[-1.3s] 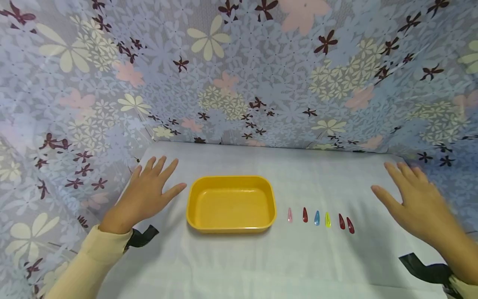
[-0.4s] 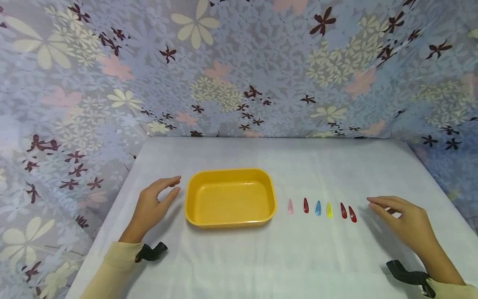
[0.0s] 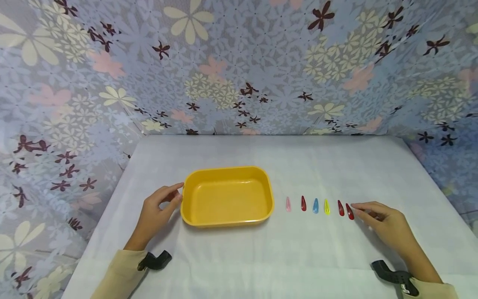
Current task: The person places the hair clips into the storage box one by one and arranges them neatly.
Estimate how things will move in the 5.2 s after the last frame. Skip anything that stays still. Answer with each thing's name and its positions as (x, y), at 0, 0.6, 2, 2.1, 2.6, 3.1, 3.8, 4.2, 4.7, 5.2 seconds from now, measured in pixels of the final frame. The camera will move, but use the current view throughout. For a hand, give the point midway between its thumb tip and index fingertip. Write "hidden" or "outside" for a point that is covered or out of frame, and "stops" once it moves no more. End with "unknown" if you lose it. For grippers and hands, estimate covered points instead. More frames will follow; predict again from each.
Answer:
red hair clip: (350, 212) (350, 212) (353, 215) (352, 214) (353, 209) (338, 196) (305, 186) (289, 185) (268, 184) (237, 187)
right hand: (357, 208) (352, 211) (356, 212) (355, 211) (356, 206) (340, 195) (309, 183) (293, 181) (271, 180) (242, 183)

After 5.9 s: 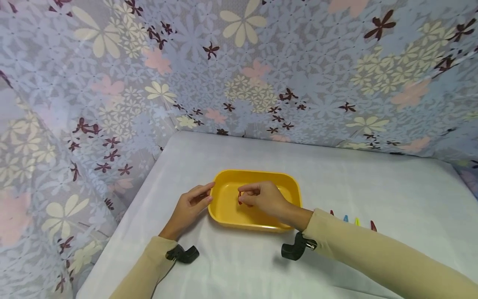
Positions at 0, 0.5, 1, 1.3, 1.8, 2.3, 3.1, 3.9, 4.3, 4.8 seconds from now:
red hair clip: (240, 198) (225, 201) stops
right hand: (245, 194) (229, 196) (227, 199) (228, 200) (235, 190) (284, 164) (392, 212) (384, 226) (382, 227) (378, 227)

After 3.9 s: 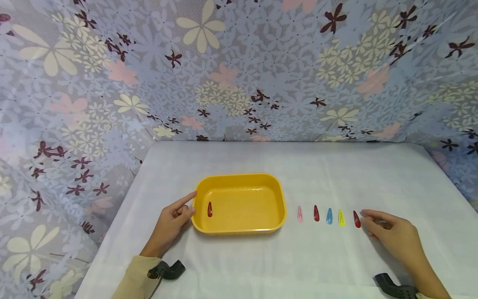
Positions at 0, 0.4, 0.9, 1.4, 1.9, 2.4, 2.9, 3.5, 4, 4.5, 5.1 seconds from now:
red hair clip: (356, 219) (356, 219) (355, 219) (354, 217) (354, 218) (364, 213) (365, 209) (354, 203) (330, 197) (282, 196) (253, 200)
right hand: (365, 214) (363, 216) (360, 216) (359, 215) (357, 214) (368, 208) (369, 202) (360, 195) (334, 191) (286, 190) (257, 196)

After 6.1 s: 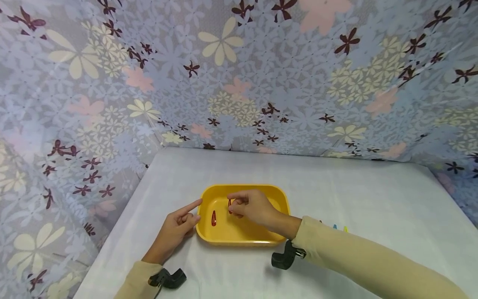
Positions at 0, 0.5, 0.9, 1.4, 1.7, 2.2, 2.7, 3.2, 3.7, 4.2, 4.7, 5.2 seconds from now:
red hair clip: (230, 206) (222, 214) stops
right hand: (234, 203) (226, 211) (223, 215) (224, 217) (226, 213) (261, 182) (343, 200) (357, 224) (352, 227) stops

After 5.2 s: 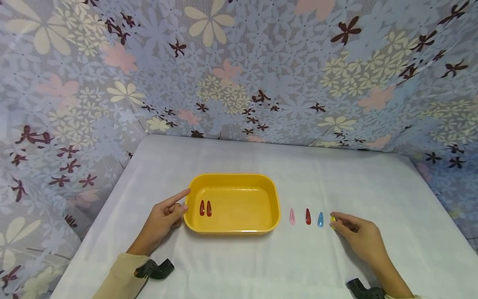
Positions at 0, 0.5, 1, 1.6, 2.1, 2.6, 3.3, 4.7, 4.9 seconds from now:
yellow hair clip: (333, 220) (335, 220) (338, 218) (331, 212) (309, 205) (292, 201) (274, 200) (227, 198) (224, 199)
right hand: (336, 216) (339, 214) (343, 211) (335, 205) (312, 198) (295, 196) (278, 194) (232, 194) (229, 195)

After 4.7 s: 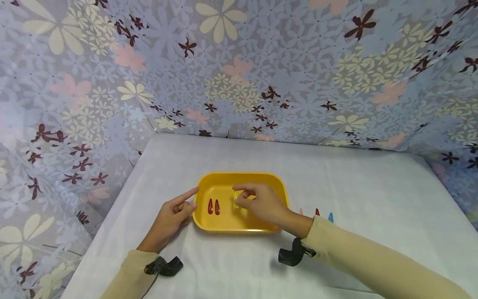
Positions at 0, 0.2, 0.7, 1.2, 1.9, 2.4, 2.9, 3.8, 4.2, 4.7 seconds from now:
yellow hair clip: (235, 198) (232, 199) (225, 204) stops
right hand: (240, 194) (237, 195) (230, 201) (228, 205) (238, 183) (317, 186) (340, 214) (334, 216) stops

